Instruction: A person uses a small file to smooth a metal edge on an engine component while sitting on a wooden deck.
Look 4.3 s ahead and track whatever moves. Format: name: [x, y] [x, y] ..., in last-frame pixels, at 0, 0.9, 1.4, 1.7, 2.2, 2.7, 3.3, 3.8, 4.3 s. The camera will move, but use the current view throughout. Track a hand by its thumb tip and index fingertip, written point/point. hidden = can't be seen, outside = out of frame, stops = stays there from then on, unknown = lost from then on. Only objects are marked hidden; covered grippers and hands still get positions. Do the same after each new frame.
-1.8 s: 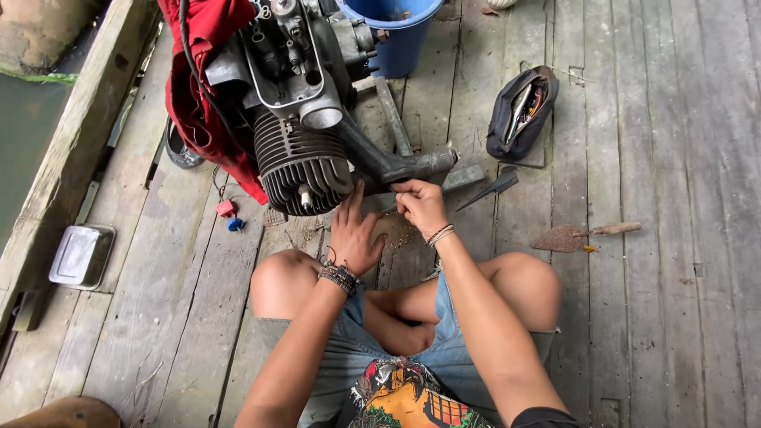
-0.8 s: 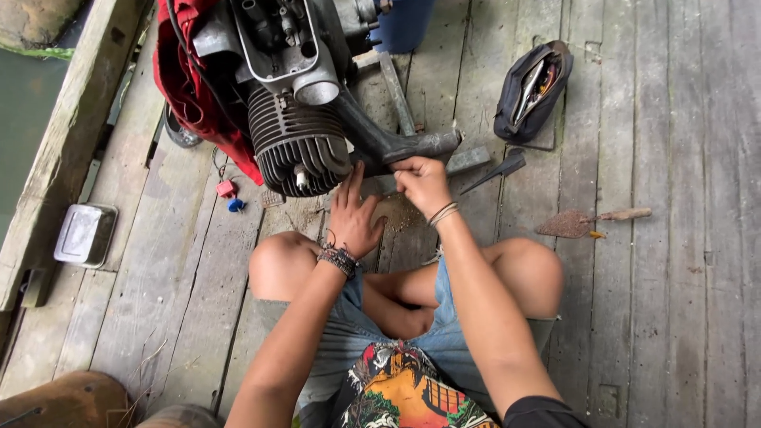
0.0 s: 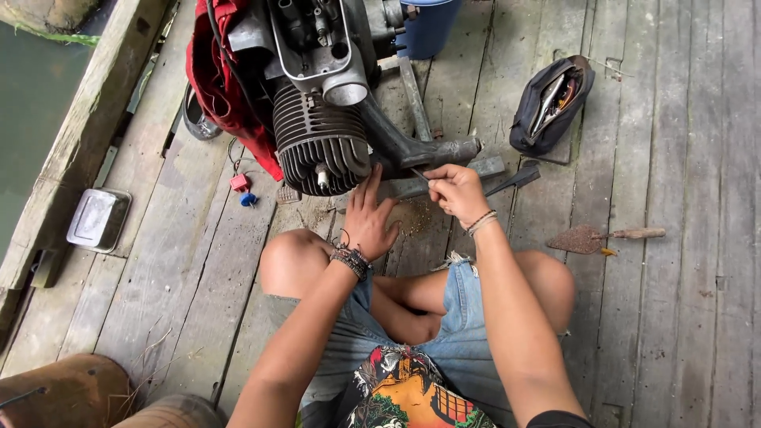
small metal file with yellow handle: [423, 178] [403, 198] [403, 197] [411, 187] [409, 180] [427, 195] [431, 200] [435, 201] [441, 198]
right hand: [433, 183]/[427, 175] [410, 180]/[407, 174] [412, 185]/[411, 177] [416, 193]/[415, 185] [416, 185]/[415, 178] [437, 204]/[434, 194] [447, 217]/[443, 207] [451, 217]/[446, 206] [456, 214]/[453, 201]

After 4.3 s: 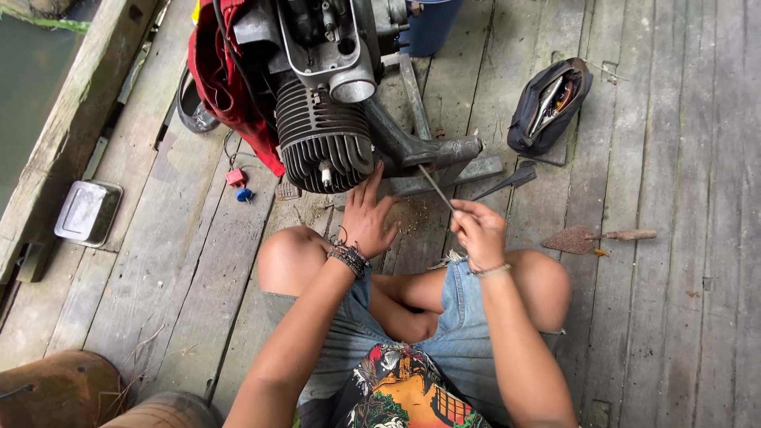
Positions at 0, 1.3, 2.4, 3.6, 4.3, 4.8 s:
small metal file with yellow handle: [444, 197] [445, 206] [426, 175] [457, 198] [436, 185] [424, 181]
right hand: [458, 214]/[455, 201] [464, 227]/[461, 219] [433, 186]/[429, 177] [475, 216]/[469, 204] [444, 197]/[439, 186] [431, 186]/[424, 178]

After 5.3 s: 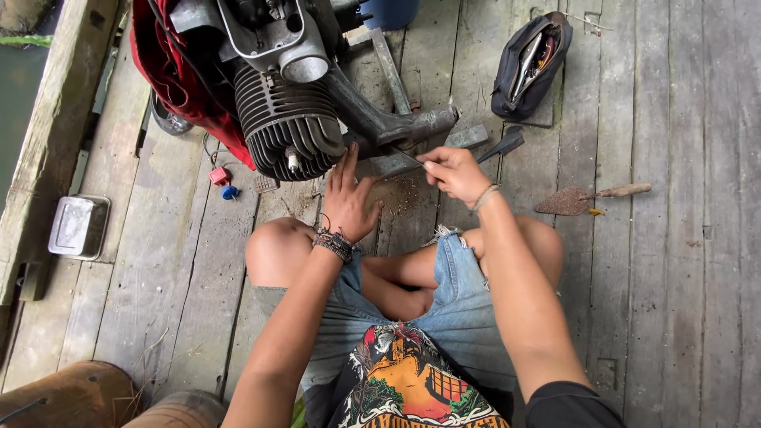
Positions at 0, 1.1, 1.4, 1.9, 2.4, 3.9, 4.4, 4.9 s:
small metal file with yellow handle: [415, 159] [425, 186] [427, 192] [432, 185] [414, 173] [414, 167] [415, 173] [426, 182]
right hand: [429, 164]/[420, 159] [446, 196]/[438, 188] [449, 204]/[440, 196] [454, 204]/[447, 194] [426, 183]/[419, 175] [426, 168]/[418, 163] [429, 179]/[421, 172] [447, 193]/[439, 184]

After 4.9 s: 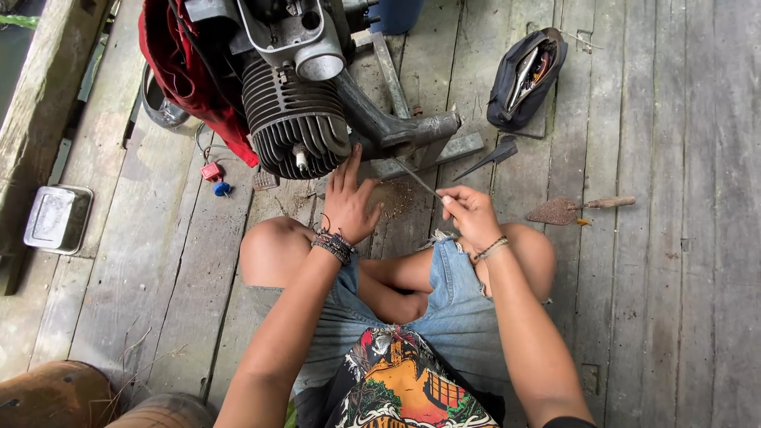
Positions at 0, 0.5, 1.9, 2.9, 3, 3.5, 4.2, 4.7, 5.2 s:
small metal file with yellow handle: [427, 188] [434, 191] [429, 162] [433, 184] [432, 187] [436, 187] [407, 163] [403, 168] [414, 170]
right hand: [447, 199]/[439, 191] [456, 205]/[449, 197] [443, 164]/[435, 159] [454, 196]/[446, 188] [456, 201]/[448, 193] [457, 205]/[451, 197] [415, 173]/[409, 167] [413, 172]/[407, 167] [426, 171]/[419, 169]

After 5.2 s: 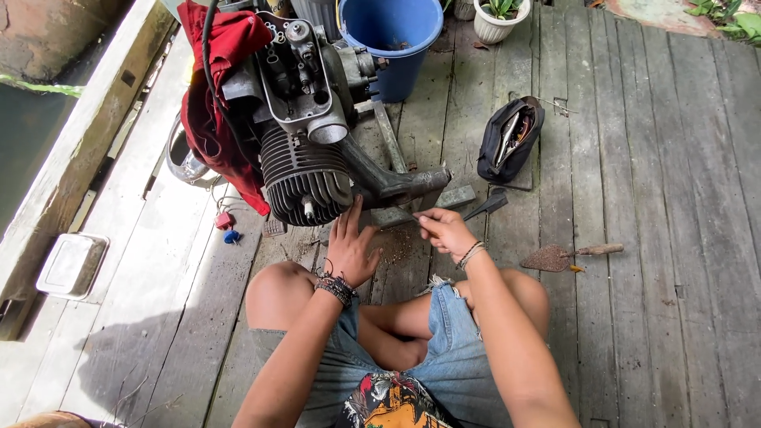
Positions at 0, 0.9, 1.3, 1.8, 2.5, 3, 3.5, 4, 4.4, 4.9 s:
small metal file with yellow handle: [411, 215] [416, 213] [409, 207] [437, 215] [430, 237] [432, 234] [422, 228] [406, 205] [424, 219] [410, 219]
right hand: [423, 216]/[416, 214] [426, 211]/[421, 210] [417, 210]/[412, 207] [453, 216]/[445, 213] [450, 251]/[444, 244] [451, 250]/[444, 242] [437, 236]/[430, 229] [414, 206]/[408, 203] [441, 220]/[434, 219] [424, 223]/[417, 218]

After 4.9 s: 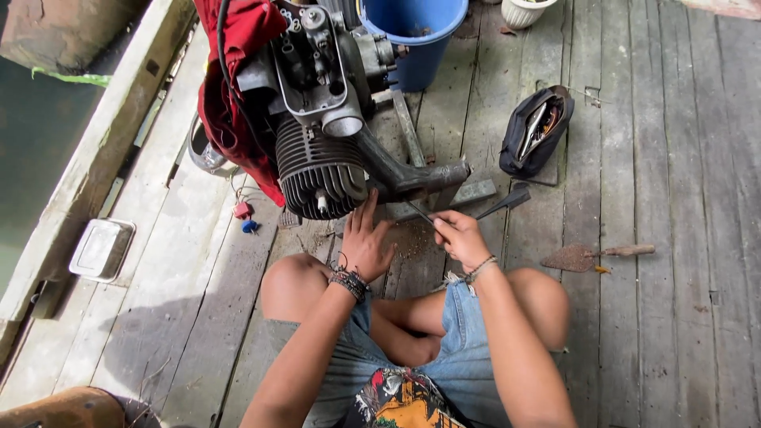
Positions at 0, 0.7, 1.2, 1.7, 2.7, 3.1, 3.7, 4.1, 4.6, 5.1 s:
small metal file with yellow handle: [426, 216] [439, 224] [435, 236] [436, 237] [435, 237] [427, 221] [441, 232] [446, 234] [439, 232] [444, 228]
right hand: [440, 221]/[433, 216] [457, 229]/[449, 224] [453, 249]/[445, 242] [454, 253]/[447, 246] [458, 252]/[450, 247] [443, 225]/[436, 222] [461, 241]/[453, 235] [467, 247]/[460, 241] [459, 265]/[452, 249] [461, 266]/[457, 248]

